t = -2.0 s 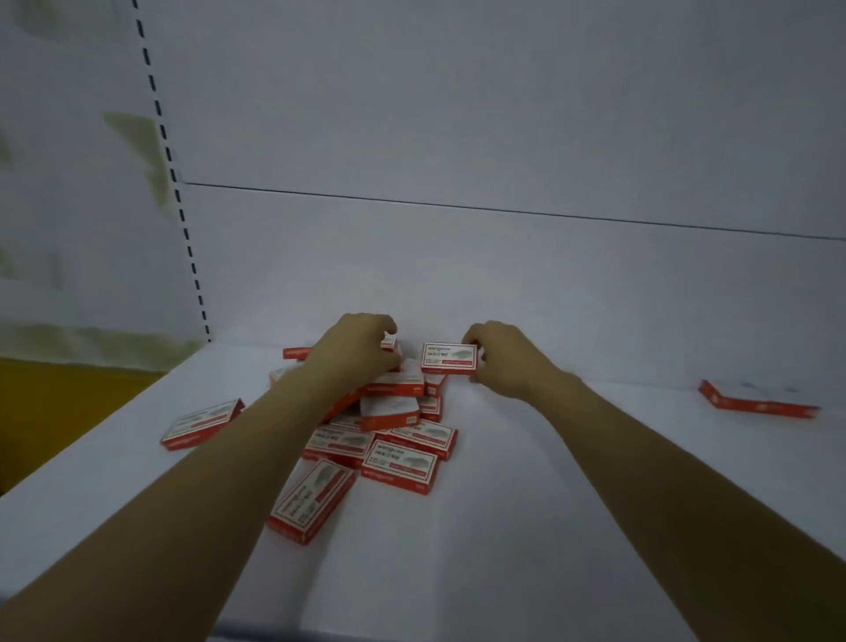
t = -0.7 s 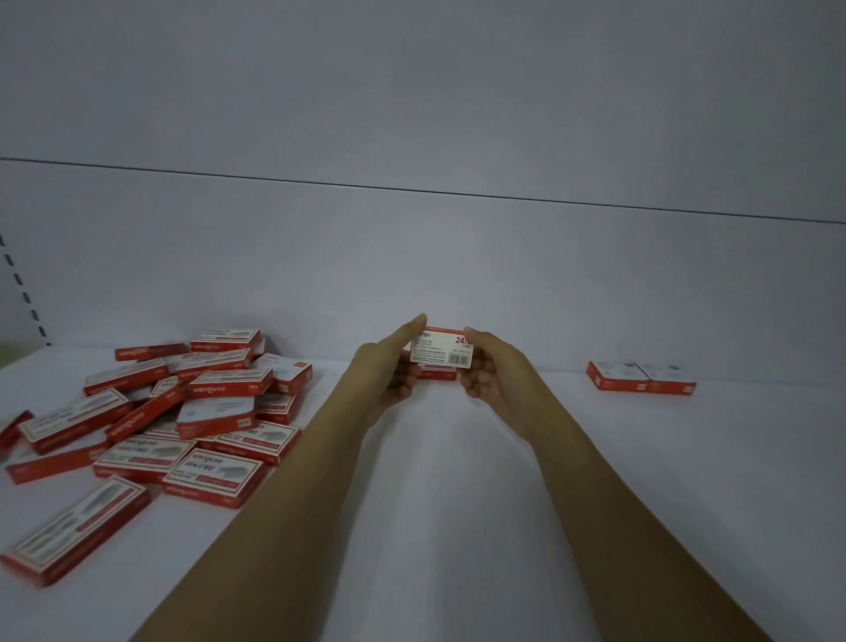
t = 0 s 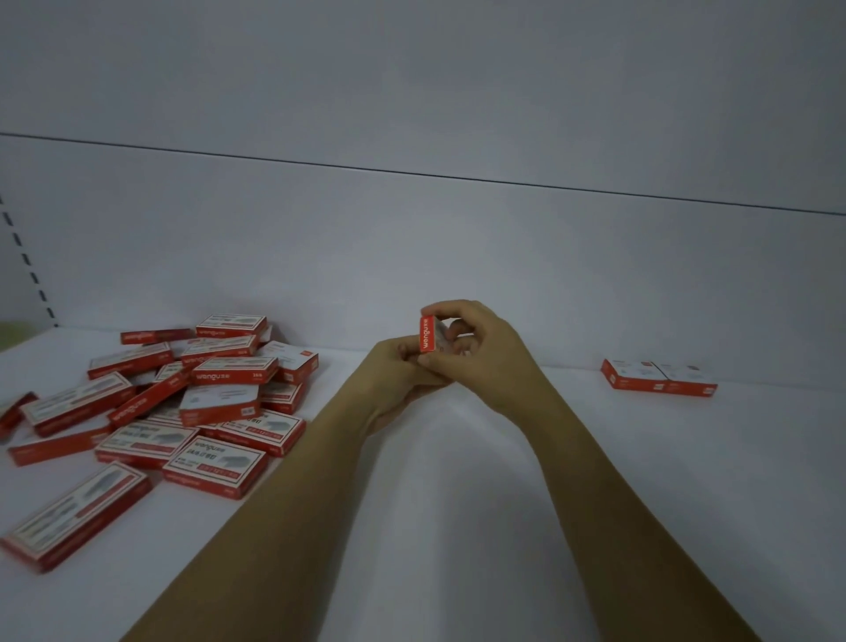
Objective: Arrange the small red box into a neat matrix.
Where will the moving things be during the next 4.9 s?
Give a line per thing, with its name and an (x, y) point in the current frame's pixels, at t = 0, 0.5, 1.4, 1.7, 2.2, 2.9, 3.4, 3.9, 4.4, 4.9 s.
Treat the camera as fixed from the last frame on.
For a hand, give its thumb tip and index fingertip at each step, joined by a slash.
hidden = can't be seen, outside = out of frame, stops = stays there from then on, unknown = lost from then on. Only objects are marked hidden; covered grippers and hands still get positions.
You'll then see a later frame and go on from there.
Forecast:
small red staple box: (434, 334) (463, 336) (459, 312) (469, 332) (471, 349) (511, 363) (491, 361) (480, 360) (501, 366) (501, 366)
left hand: (448, 379)/(461, 351) (465, 359)/(453, 314) (440, 329)/(431, 288) (446, 327)/(443, 320) (448, 351)/(439, 339) (448, 356)/(436, 323) (421, 368)/(422, 353) (422, 359)/(427, 345) (263, 320)/(261, 303) (102, 388)/(110, 375)
right hand: (420, 356)/(421, 311) (463, 369)/(471, 336) (471, 327)/(490, 295) (493, 318)/(482, 331) (485, 336)/(479, 337) (519, 380)/(518, 350) (498, 380)/(500, 360) (485, 360)/(482, 351) (332, 349)/(333, 325) (233, 379)/(234, 357)

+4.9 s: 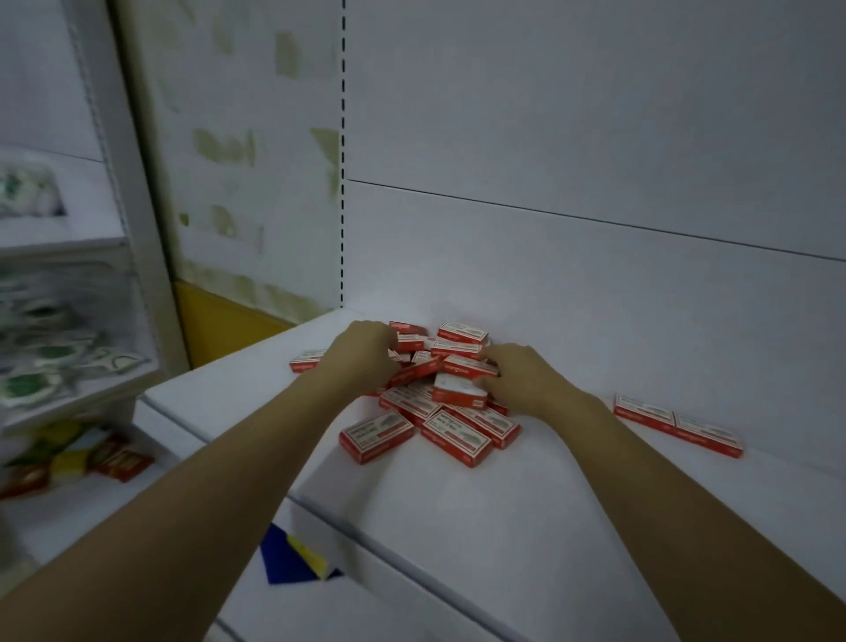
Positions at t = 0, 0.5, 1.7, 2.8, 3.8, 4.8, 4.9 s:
small red staple box: (469, 365) (562, 359) (710, 411) (695, 399) (690, 398) (695, 407) (693, 408)
left hand: (396, 357)/(396, 349) (503, 362)/(498, 332) (682, 386)/(675, 403) (666, 430)/(666, 387) (665, 408)/(662, 372) (661, 424)/(654, 394) (654, 428)/(653, 393)
right hand: (471, 375)/(470, 359) (563, 372)/(563, 334) (743, 399)/(707, 408) (709, 420)/(717, 379) (705, 417)/(722, 388) (710, 431)/(716, 402) (709, 438)/(716, 400)

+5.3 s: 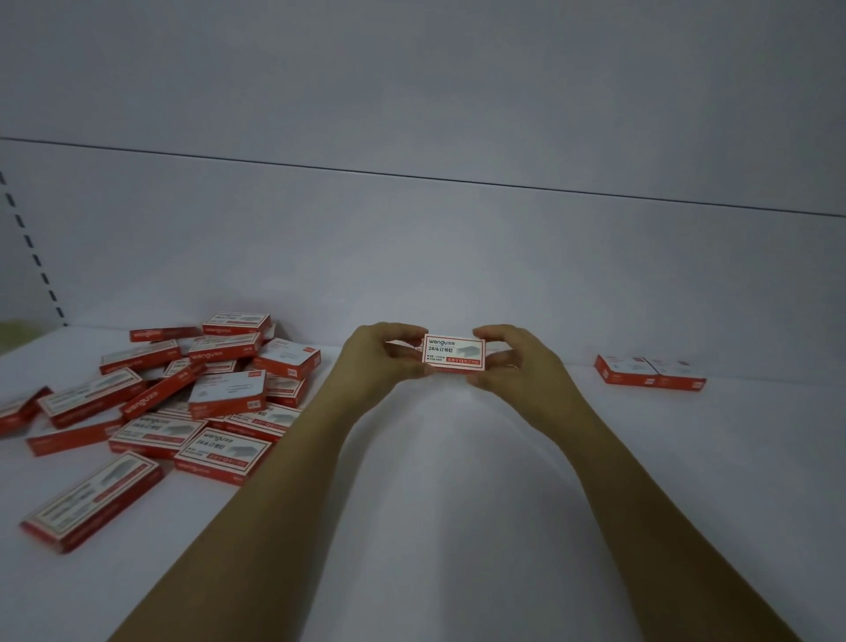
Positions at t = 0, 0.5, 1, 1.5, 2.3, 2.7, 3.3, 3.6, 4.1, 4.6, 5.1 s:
small red staple box: (453, 352) (443, 382) (438, 372) stops
small red staple box: (163, 389) (163, 389) (163, 389) (163, 389) (160, 390) (197, 354) (444, 326) (464, 339) (456, 350) (456, 343) (455, 342)
left hand: (429, 370)/(427, 334) (438, 393)/(423, 371) (427, 381)/(414, 366) (390, 364)/(372, 345) outside (57, 393)/(49, 365) (421, 344)/(420, 311) (437, 360)/(438, 320) (430, 322)/(433, 356) (446, 383)/(445, 345) (439, 372)/(441, 333)
right hand: (469, 374)/(472, 332) (462, 384)/(458, 365) (450, 372)/(449, 357) (432, 362)/(436, 345) (155, 389)/(172, 374) (202, 353)/(194, 322) (453, 345)/(461, 313) (480, 357)/(484, 319) (477, 328)/(458, 355) (460, 350)/(465, 307) (471, 358)/(474, 316)

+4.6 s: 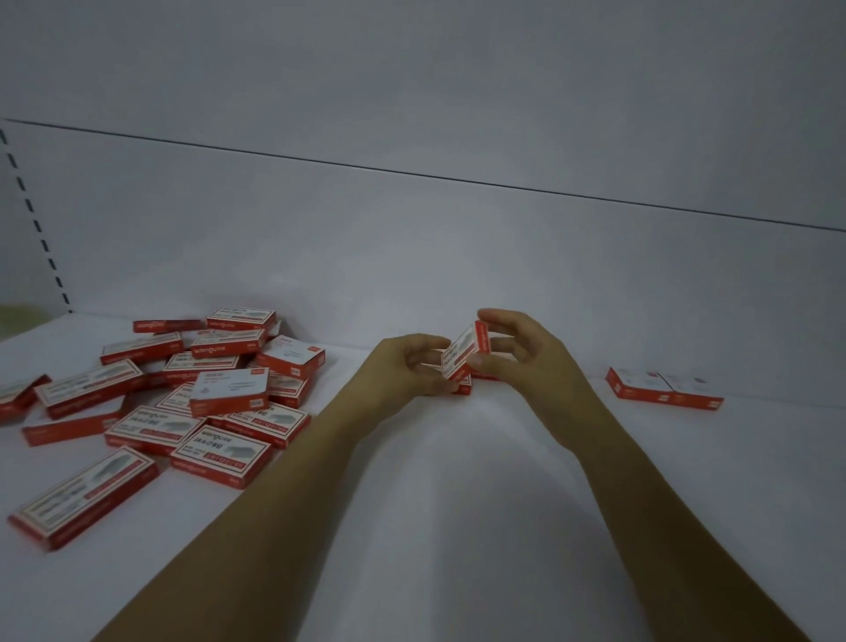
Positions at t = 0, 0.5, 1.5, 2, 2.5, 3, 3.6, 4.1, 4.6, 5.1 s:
small red staple box: (465, 349) (464, 348) (461, 347) (463, 348) (464, 352) (496, 368) (496, 384) stops
left hand: (453, 390)/(454, 350) (447, 378)/(450, 339) (433, 355)/(436, 328) (436, 367)/(439, 321) (435, 368)/(439, 322) (436, 367)/(435, 324) (435, 385)/(422, 376) (431, 378)/(420, 375) (259, 338)/(249, 321) outside
right hand: (469, 357)/(477, 312) (480, 366)/(485, 322) (477, 357)/(490, 337) (484, 367)/(487, 329) (486, 369)/(488, 323) (508, 384)/(507, 345) (510, 398)/(511, 377) (505, 392)/(504, 372) (343, 355)/(343, 331) (134, 380)/(106, 363)

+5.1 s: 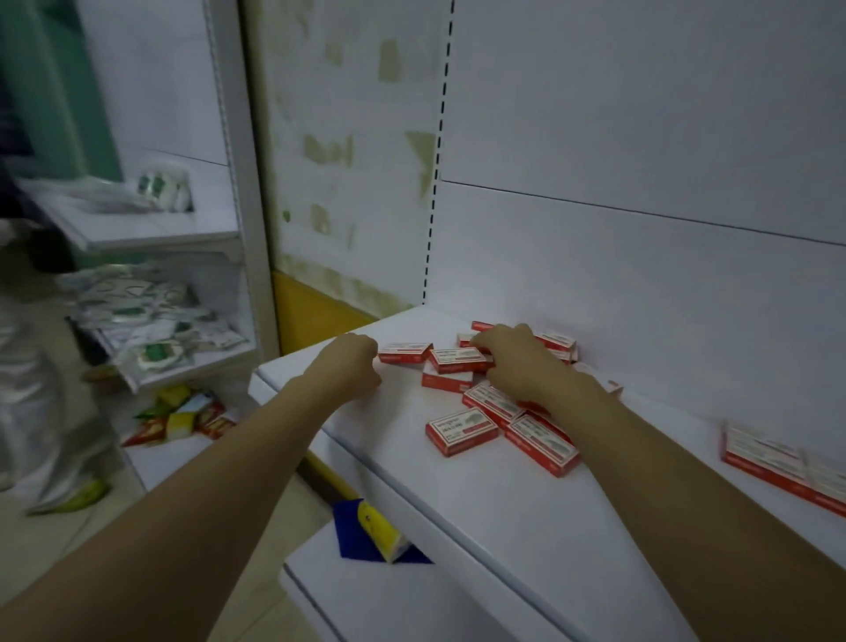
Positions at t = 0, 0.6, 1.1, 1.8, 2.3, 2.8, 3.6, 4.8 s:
small red staple box: (457, 359) (494, 347) (764, 415) outside outside outside outside outside
left hand: (378, 373)/(375, 354) (432, 356)/(425, 332) (717, 426)/(724, 390) (832, 467)/(823, 434) (822, 440)/(800, 476) outside outside/(842, 440) (821, 489)/(831, 445)
right hand: (487, 364)/(470, 347) (509, 362)/(502, 332) (793, 435)/(774, 399) outside outside outside outside outside

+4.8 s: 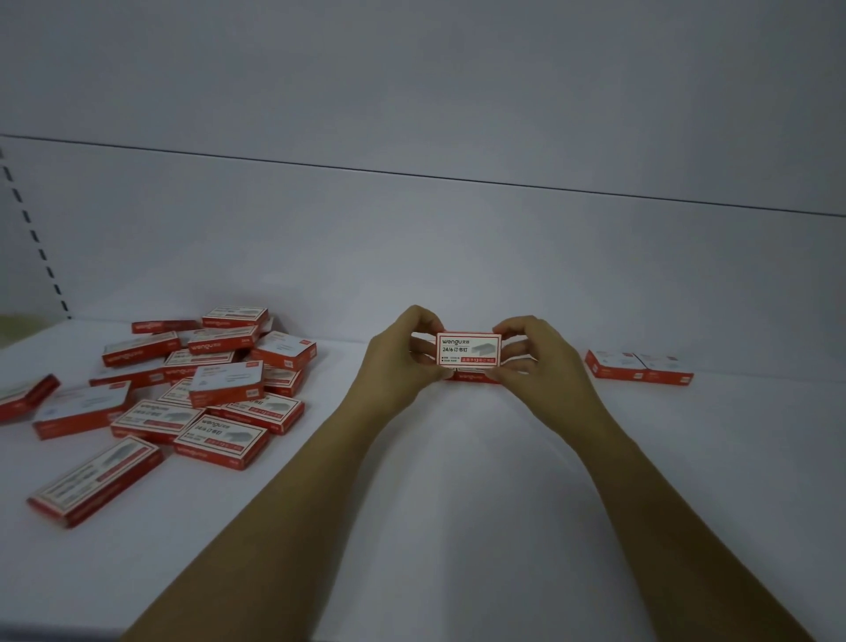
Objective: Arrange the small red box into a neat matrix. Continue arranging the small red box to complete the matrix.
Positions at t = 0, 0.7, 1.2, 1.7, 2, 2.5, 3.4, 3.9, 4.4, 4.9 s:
small red staple box: (468, 349) (427, 381) stops
white-topped red box: (226, 383) (226, 383) (226, 383) (226, 383) (226, 383) (226, 383) (328, 341) (639, 404) outside outside
left hand: (449, 372)/(442, 338) (413, 395)/(409, 362) (418, 394)/(406, 375) (415, 387)/(410, 377) (386, 371)/(381, 350) (154, 369)/(166, 349) (220, 349)/(218, 325) (493, 358)/(502, 330) outside outside
right hand: (486, 366)/(493, 332) (446, 403)/(448, 368) (452, 397)/(450, 381) (451, 389)/(447, 372) (448, 383)/(447, 361) (286, 360)/(283, 332) (332, 358)/(330, 317) (632, 425)/(651, 375) outside outside

